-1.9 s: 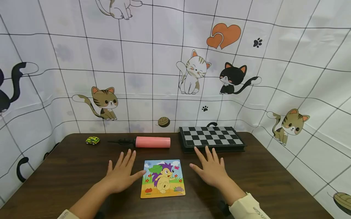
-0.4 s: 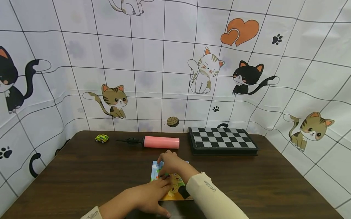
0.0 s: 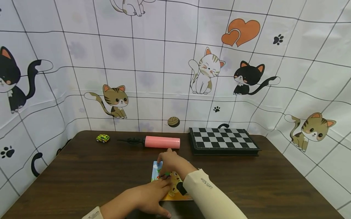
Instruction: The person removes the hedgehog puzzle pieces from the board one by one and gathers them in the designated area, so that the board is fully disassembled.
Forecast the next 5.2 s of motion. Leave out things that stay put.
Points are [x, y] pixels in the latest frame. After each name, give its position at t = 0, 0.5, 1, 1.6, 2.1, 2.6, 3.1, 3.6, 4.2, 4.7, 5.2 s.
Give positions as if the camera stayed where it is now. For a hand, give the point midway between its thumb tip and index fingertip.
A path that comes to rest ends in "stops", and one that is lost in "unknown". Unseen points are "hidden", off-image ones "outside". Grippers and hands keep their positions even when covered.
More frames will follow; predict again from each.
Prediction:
jigsaw piece with blue sky and green treetop: [160, 167] [159, 167] [167, 163] [211, 167] [219, 169] stops
right hand: [157, 170] [158, 166] [166, 157] [209, 159] [216, 161] [217, 159] [205, 156] [170, 168] [164, 170] [164, 165] [166, 160]

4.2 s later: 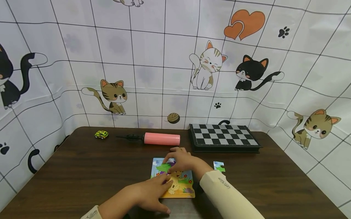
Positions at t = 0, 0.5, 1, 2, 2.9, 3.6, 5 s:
jigsaw piece with purple spines and green leaves: [171, 165] [170, 165] [172, 165] [215, 166] [239, 167] stops
right hand: [164, 167] [163, 163] [166, 158] [208, 159] [231, 159] [218, 155] [178, 170]

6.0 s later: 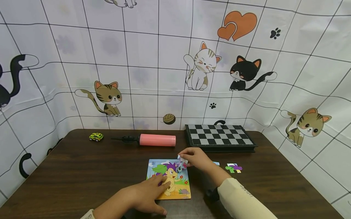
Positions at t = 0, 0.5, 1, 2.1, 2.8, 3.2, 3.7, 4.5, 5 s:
jigsaw piece with pink butterfly: [183, 163] [203, 163] [232, 162] [251, 166] stops
left hand: [169, 197] [168, 197] [168, 197] [169, 197] [168, 197] [164, 183] [152, 176] stops
right hand: [178, 155] [197, 154] [226, 153] [244, 157] unknown

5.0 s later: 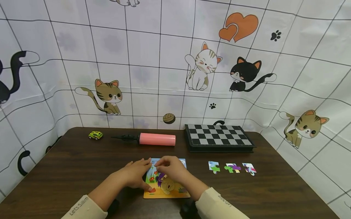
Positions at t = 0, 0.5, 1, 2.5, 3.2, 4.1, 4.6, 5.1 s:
jigsaw piece with red flower and purple spines: [156, 176] [185, 177] [213, 181] [218, 183] stops
jigsaw piece with yellow hedgehog body: [169, 175] [169, 175] [169, 175] [169, 175] [168, 175] [168, 173] [171, 174] [196, 173]
right hand: [154, 167] [178, 168] [205, 173] [182, 169] [163, 174] [165, 166] [168, 163] [193, 161]

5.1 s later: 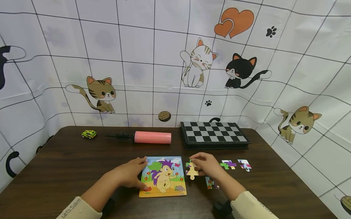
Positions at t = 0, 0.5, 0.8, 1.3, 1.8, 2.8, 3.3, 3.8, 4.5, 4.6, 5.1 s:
jigsaw piece with yellow hedgehog body: [192, 171] [231, 180] [237, 184] [236, 182] stops
jigsaw piece with hedgehog paw and red flower: [176, 174] [176, 174] [176, 174] [176, 174] [176, 174] [176, 174] [176, 173] [176, 173] [180, 173] [182, 172] [219, 174]
right hand: [189, 159] [226, 167] [232, 171] [230, 168] [200, 170] [170, 177] [170, 176] [169, 168] [175, 162] [178, 162] [213, 165]

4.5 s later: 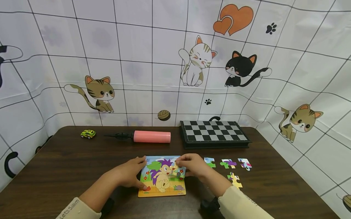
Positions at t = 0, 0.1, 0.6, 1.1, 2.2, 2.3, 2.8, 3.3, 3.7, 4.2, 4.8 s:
jigsaw piece with hedgehog paw and red flower: [179, 172] [182, 172] [219, 173] [254, 181] stops
yellow jigsaw piece with red apple: [149, 187] [149, 187] [149, 187] [149, 187] [149, 187] [149, 187] [149, 187] [149, 187] [148, 184] [148, 183] [156, 175]
right hand: [174, 162] [178, 162] [212, 165] [246, 171] unknown

